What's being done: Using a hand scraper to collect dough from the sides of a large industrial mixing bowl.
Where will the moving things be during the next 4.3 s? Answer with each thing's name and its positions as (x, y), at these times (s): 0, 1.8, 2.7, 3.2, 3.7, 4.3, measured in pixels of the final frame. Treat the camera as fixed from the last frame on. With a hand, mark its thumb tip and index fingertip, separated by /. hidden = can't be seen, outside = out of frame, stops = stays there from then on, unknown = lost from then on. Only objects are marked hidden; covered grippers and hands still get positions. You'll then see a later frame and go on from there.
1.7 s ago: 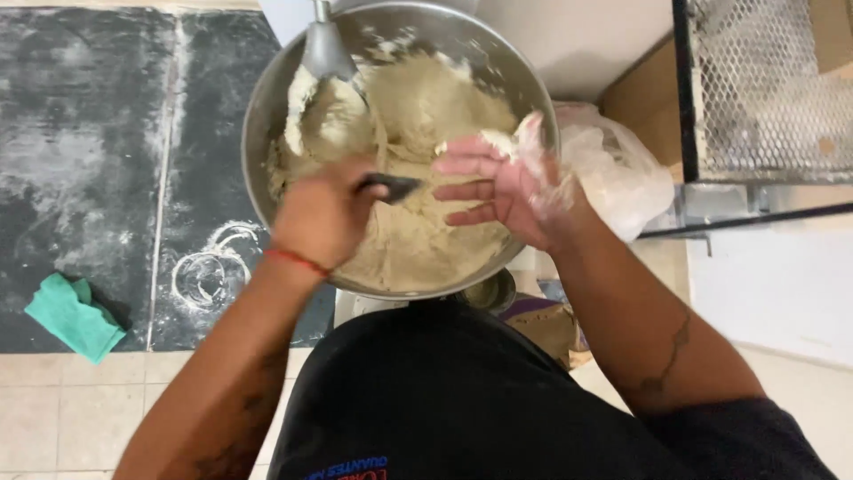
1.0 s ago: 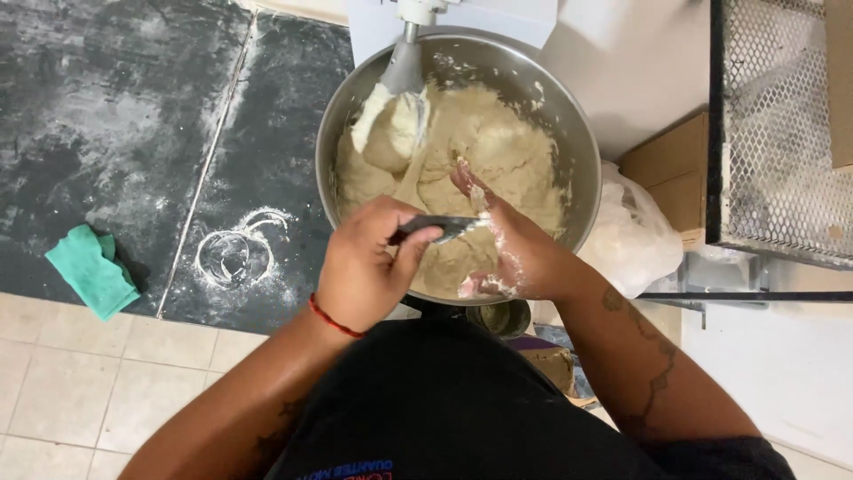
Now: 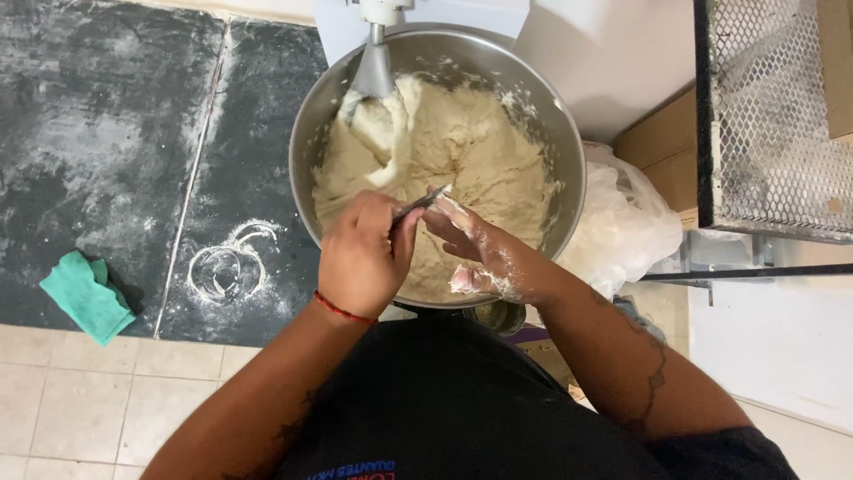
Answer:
black-handled dough scraper: (418, 204) (411, 88) (413, 218) (407, 90) (419, 88) (397, 70)
left hand: (415, 210)/(397, 217) (305, 319)/(302, 307) (312, 333)/(310, 317) (304, 352)/(302, 326) (305, 354)/(306, 327) (314, 351)/(316, 324)
right hand: (448, 267)/(434, 187) (432, 84)/(425, 90) (432, 207)/(434, 209) (421, 80)/(423, 84) (438, 89)/(435, 89) (411, 63)/(416, 65)

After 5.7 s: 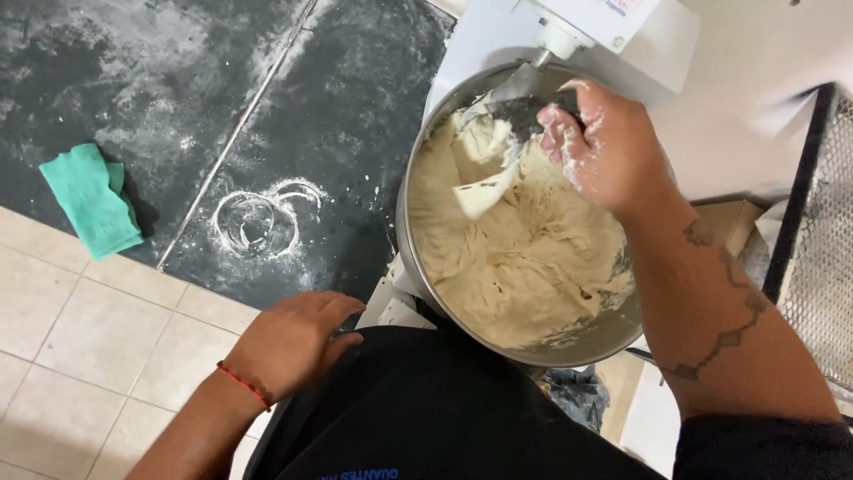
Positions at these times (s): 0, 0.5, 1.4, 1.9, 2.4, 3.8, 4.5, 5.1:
black-handled dough scraper: (536, 111) (528, 83) (524, 211) (527, 214) (532, 206) (502, 234) (495, 231) (487, 245)
left hand: (358, 339)/(358, 312) (359, 340)/(356, 315) (354, 352)/(358, 317) (344, 365)/(347, 330) (342, 356)/(343, 321) (338, 358)/(339, 324) (333, 361)/(335, 326) (341, 359)/(341, 325)
right hand: (560, 108)/(553, 117) (542, 77)/(561, 101) (545, 237)/(548, 233) (540, 212)/(543, 221) (552, 213)/(558, 225) (536, 246)/(523, 256) (535, 252)/(529, 256) (502, 249)/(505, 257)

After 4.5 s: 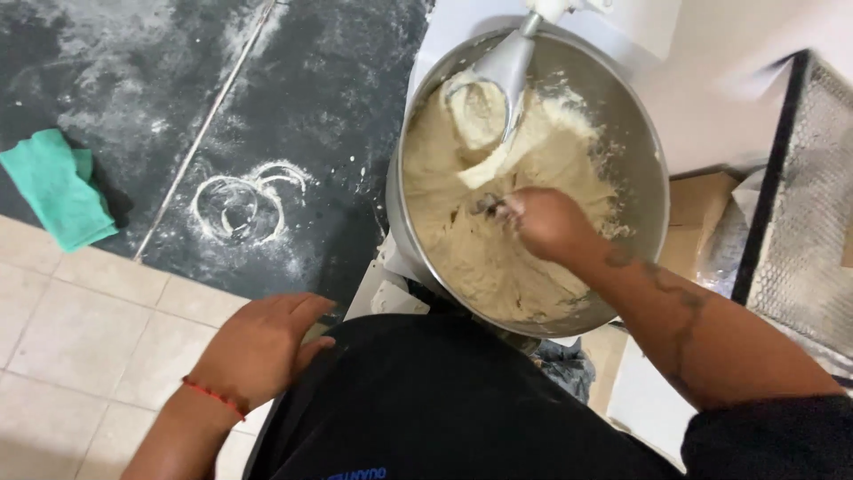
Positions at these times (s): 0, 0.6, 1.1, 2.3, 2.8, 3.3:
black-handled dough scraper: (489, 205) (480, 221) (484, 201) (536, 211) (543, 252) (583, 276)
left hand: (331, 339)/(331, 303) (338, 336)/(338, 302) (341, 336)/(341, 302) (346, 354)/(349, 310) (344, 377)/(347, 340) (341, 377)/(346, 343)
right hand: (530, 225)/(524, 229) (496, 224)/(499, 232) (503, 217)/(500, 221) (565, 247)/(555, 247) (568, 254)/(574, 278) (624, 288)/(604, 312)

